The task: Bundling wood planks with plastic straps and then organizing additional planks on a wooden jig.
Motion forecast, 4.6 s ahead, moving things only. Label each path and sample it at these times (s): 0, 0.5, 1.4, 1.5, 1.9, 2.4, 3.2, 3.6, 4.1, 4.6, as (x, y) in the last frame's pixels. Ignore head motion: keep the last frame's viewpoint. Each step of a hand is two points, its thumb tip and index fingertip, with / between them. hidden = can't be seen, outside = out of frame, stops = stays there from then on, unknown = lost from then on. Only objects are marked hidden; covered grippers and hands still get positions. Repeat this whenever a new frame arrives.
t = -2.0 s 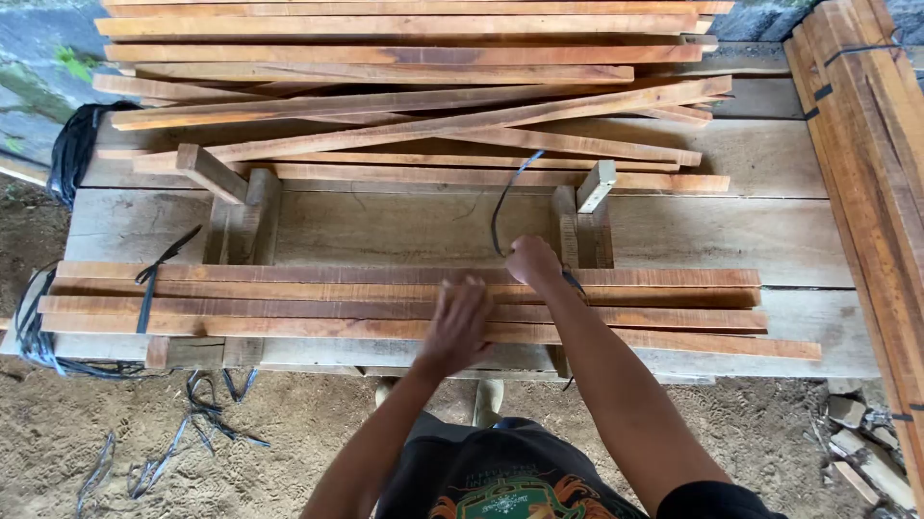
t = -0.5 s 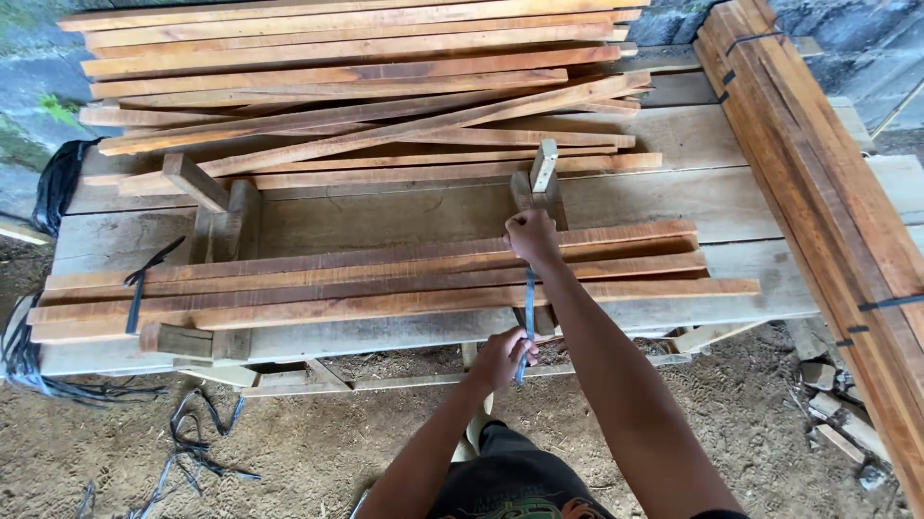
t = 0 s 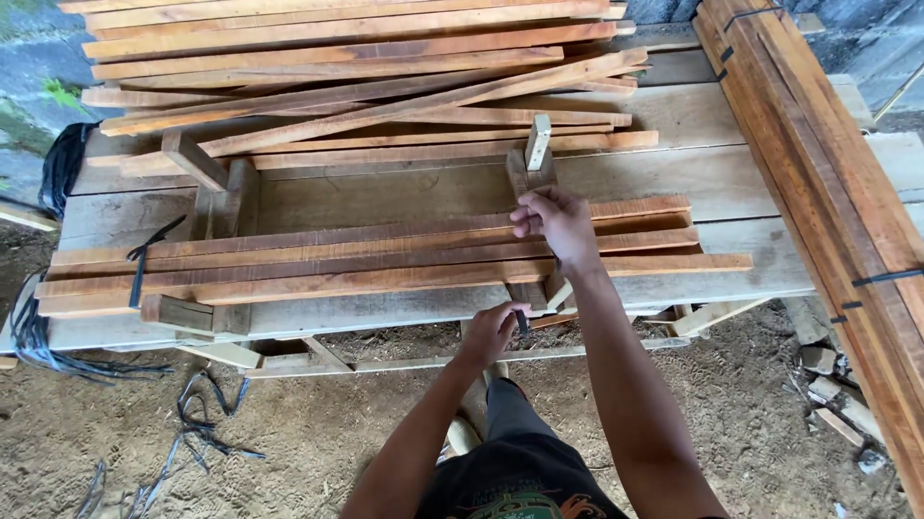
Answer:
black plastic strap: (523, 314) (516, 220) (517, 205) (516, 209) (506, 220) (499, 217) (513, 218) (507, 226) (511, 232) (513, 236)
left hand: (512, 319)/(527, 307) (505, 245)/(518, 231) (520, 177)/(517, 178) (523, 181)/(519, 180) (500, 200)/(510, 218) (494, 186)/(505, 190) (491, 190)/(506, 196) (491, 209)/(505, 227) (506, 232)/(505, 234) (510, 217)/(515, 239)
right hand: (529, 199)/(522, 201) (517, 188)/(501, 183) (526, 185)/(520, 181) (524, 183)/(519, 184) (529, 193)/(523, 192) (517, 196)/(504, 192) (510, 160)/(505, 173) (497, 161)/(499, 165) (478, 180)/(484, 196) (483, 185)/(488, 198)

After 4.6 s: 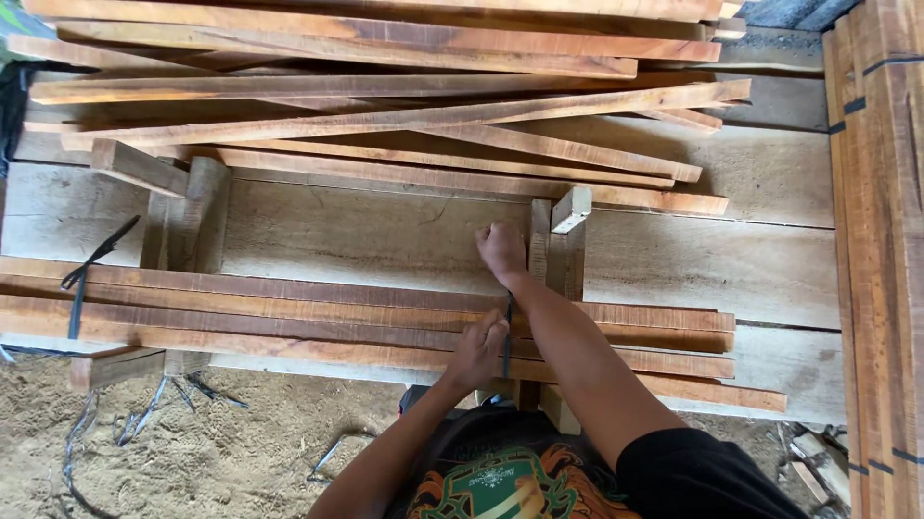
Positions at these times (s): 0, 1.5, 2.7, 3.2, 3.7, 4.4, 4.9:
black plastic strap: (508, 317) (505, 309) (492, 310) stops
left hand: (504, 316)/(507, 338) (499, 312)/(506, 342) (474, 251)/(475, 264) (471, 301)/(469, 304) (492, 288)/(493, 297) (499, 298)/(494, 297) (494, 290)/(487, 302)
right hand: (485, 232)/(489, 248) (479, 232)/(484, 243) (514, 327)/(487, 306) (511, 327)/(483, 304) (540, 315)/(518, 297) (469, 237)/(454, 215) (499, 307)/(493, 289)

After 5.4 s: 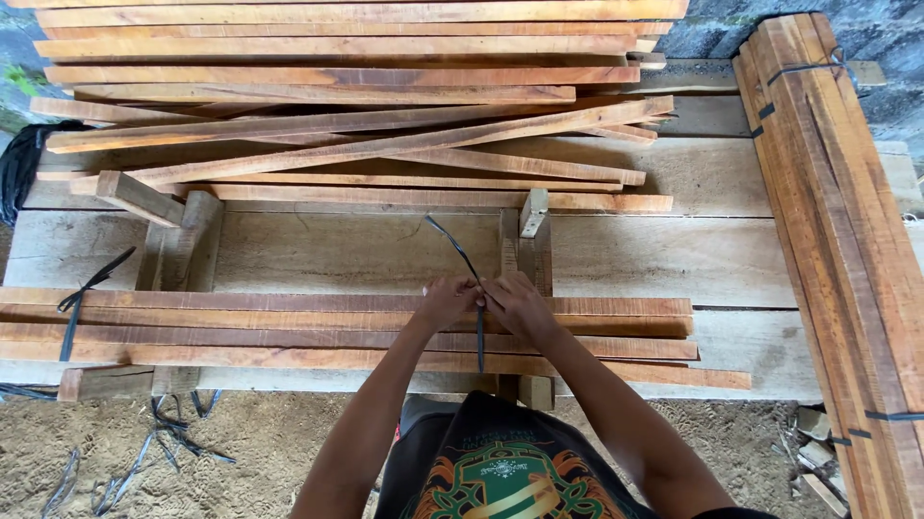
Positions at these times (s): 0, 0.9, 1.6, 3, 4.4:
bundle of wood planks: (349, 332) (349, 332) (349, 324) (347, 347) (353, 290)
black plastic strap: (481, 306) (479, 307) (476, 298) (487, 331) (510, 284)
left hand: (482, 286)/(478, 297) (475, 294)/(474, 288) (476, 292)/(468, 294) (370, 330)/(370, 313) (246, 315)/(259, 270)
right hand: (484, 293)/(481, 285) (486, 289)/(481, 294) (488, 294)/(487, 295) (453, 291)/(461, 274) (442, 304)/(437, 259)

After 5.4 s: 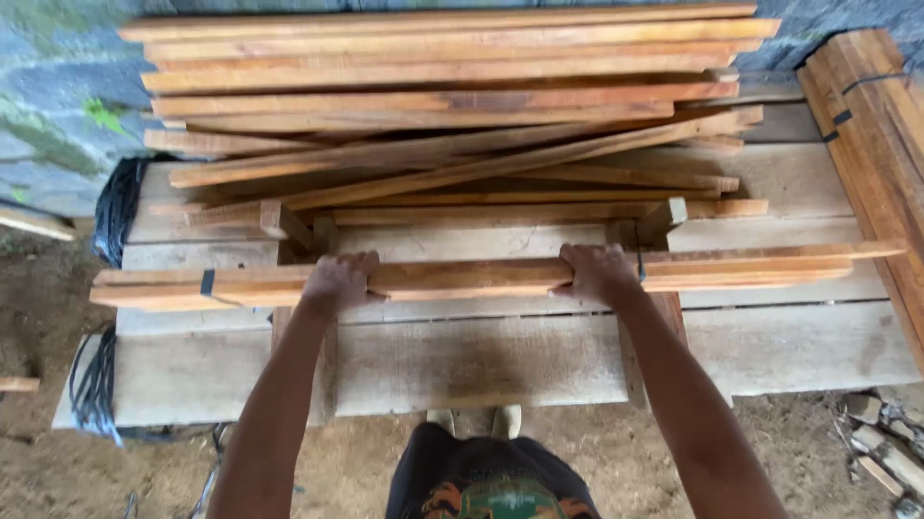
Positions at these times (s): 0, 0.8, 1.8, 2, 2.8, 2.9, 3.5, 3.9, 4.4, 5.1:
bundle of wood planks: (476, 278) (474, 326) (461, 290) (462, 289) (467, 330) (467, 324) (464, 294) (460, 291) (460, 287) (461, 298)
black plastic strap: (641, 268) (650, 322) (605, 282) (609, 284) (661, 331) (652, 320) (658, 280) (647, 266) (647, 276) (623, 269)
left hand: (380, 301)/(369, 266) (373, 348)/(362, 316) (406, 318)/(386, 266) (378, 304)/(397, 278) (355, 349)/(391, 315) (360, 340)/(384, 310) (373, 313)/(363, 285) (383, 308)/(374, 277) (380, 304)/(371, 276) (395, 298)/(378, 263)
right hand: (556, 290)/(569, 266) (565, 341)/(576, 316) (529, 316)/(530, 266) (554, 310)/(532, 270) (577, 347)/(547, 313) (571, 335)/(555, 299) (561, 308)/(577, 279) (551, 306)/(566, 277) (553, 300)/(567, 277) (534, 295)/(550, 256)

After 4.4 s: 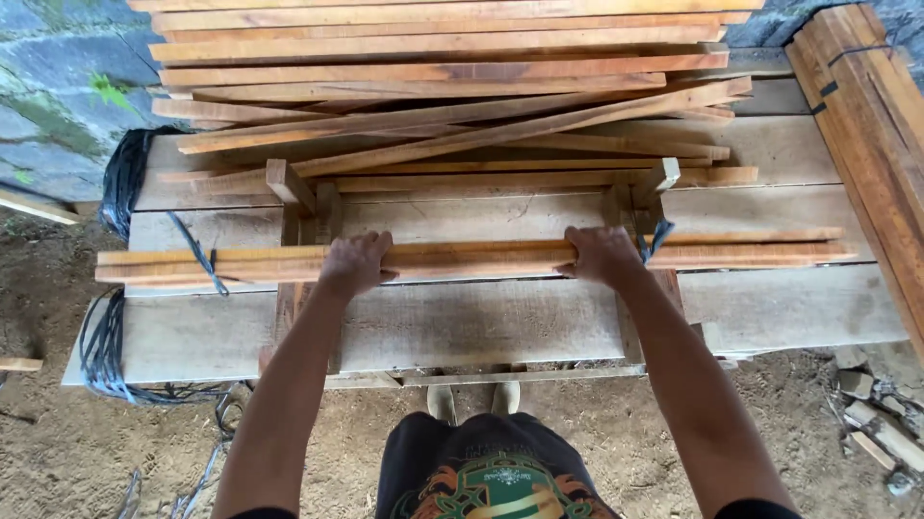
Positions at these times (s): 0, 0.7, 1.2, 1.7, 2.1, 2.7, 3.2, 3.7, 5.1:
bundle of wood planks: (469, 258) (470, 266) (467, 249) (474, 239) (477, 238) (509, 232) (705, 319) outside outside
black plastic strap: (654, 242) (629, 232) (605, 215) (606, 208) (620, 201) outside outside outside outside
left hand: (391, 276)/(382, 249) (406, 269)/(389, 234) (395, 260)/(385, 234) (423, 276)/(419, 288) (419, 274)/(419, 272) (450, 265)/(439, 246) (588, 299)/(567, 266) (824, 393)/(776, 352) outside/(868, 279)
right hand: (561, 269)/(575, 247) (542, 264)/(558, 225) (529, 256)/(551, 217) (499, 222)/(508, 209) (494, 212)/(531, 230) (623, 239)/(670, 208) (837, 384)/(899, 378) outside outside

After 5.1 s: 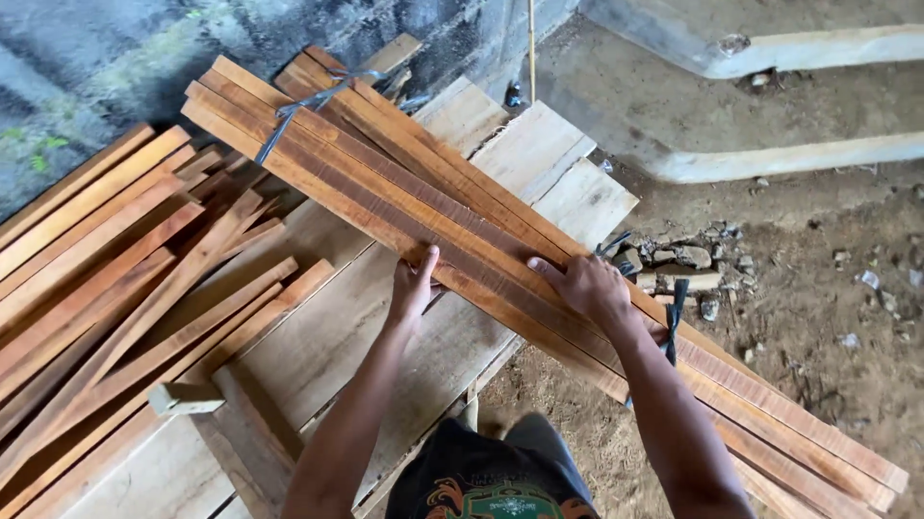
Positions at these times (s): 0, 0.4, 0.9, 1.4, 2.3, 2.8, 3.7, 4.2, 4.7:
bundle of wood planks: (484, 267) (486, 214) (484, 210) (483, 210) (502, 206) (476, 205) stops
black plastic strap: (673, 329) (658, 280) (662, 286) (666, 286) (675, 282) (683, 315) hidden hidden hidden
left hand: (432, 250)/(421, 260) (445, 201)/(431, 225) (459, 217)/(420, 202) (455, 215)/(424, 206) (460, 268)/(468, 249) (334, 385)/(331, 358) outside outside outside
right hand: (535, 262)/(569, 298) (538, 224)/(567, 237) (493, 280)/(502, 206) (492, 274)/(505, 209) (477, 245)/(485, 203) (401, 335)/(399, 296) (252, 480)/(234, 423) (205, 483)/(191, 427) (150, 504)/(158, 443)

